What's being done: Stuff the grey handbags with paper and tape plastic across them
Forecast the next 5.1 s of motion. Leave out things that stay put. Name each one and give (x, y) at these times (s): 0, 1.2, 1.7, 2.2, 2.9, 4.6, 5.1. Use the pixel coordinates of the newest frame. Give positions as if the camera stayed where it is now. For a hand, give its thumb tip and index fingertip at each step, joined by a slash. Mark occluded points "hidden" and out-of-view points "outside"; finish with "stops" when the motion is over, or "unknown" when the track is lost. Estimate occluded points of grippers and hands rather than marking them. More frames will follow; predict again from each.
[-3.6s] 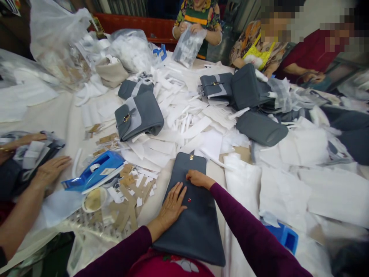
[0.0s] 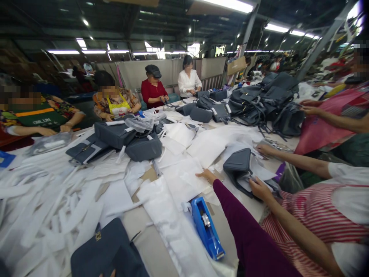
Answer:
thin translucent white sheet: (225, 142) (226, 139) (226, 140) (213, 128) outside outside outside

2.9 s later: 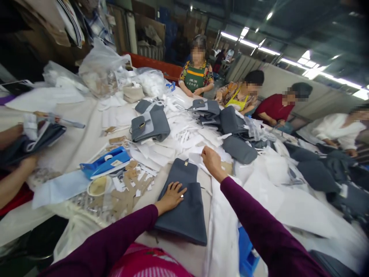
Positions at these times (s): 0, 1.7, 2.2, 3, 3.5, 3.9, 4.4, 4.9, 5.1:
thin translucent white sheet: (200, 161) (183, 189) (181, 189) (182, 193) (183, 195) (182, 197) stops
left hand: (183, 198)/(187, 190) (176, 182)/(175, 175) (171, 180)/(171, 168) (184, 186)/(182, 180) (184, 188)/(180, 180) (184, 187)/(181, 180) (185, 185)/(180, 180) (180, 182)/(184, 177) (185, 192)/(190, 185)
right hand: (203, 156)/(203, 156) (185, 191)/(184, 179) (182, 192)/(182, 181) (190, 188)/(190, 181) (188, 191)/(192, 184) (188, 190)/(192, 184) (189, 190)/(192, 184) (190, 190)/(189, 184) (189, 190)/(188, 184)

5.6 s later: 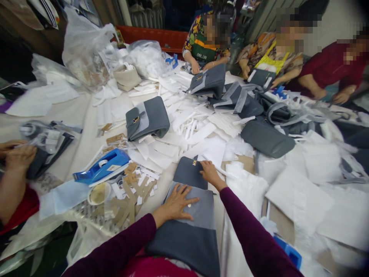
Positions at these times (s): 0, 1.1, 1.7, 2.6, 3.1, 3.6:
grey handbag with gold clasp: (187, 219) (184, 237) (187, 239) (187, 240) (187, 234) (183, 231)
left hand: (194, 223)/(200, 199) (181, 222)/(185, 201) (180, 221)/(174, 193) (181, 219)/(176, 192) (179, 217)/(174, 193) (174, 216)/(175, 194)
right hand: (202, 173)/(200, 164) (198, 210)/(193, 208) (189, 214)/(192, 217) (190, 218)/(193, 219) (188, 214)/(188, 213) (187, 218)/(182, 211)

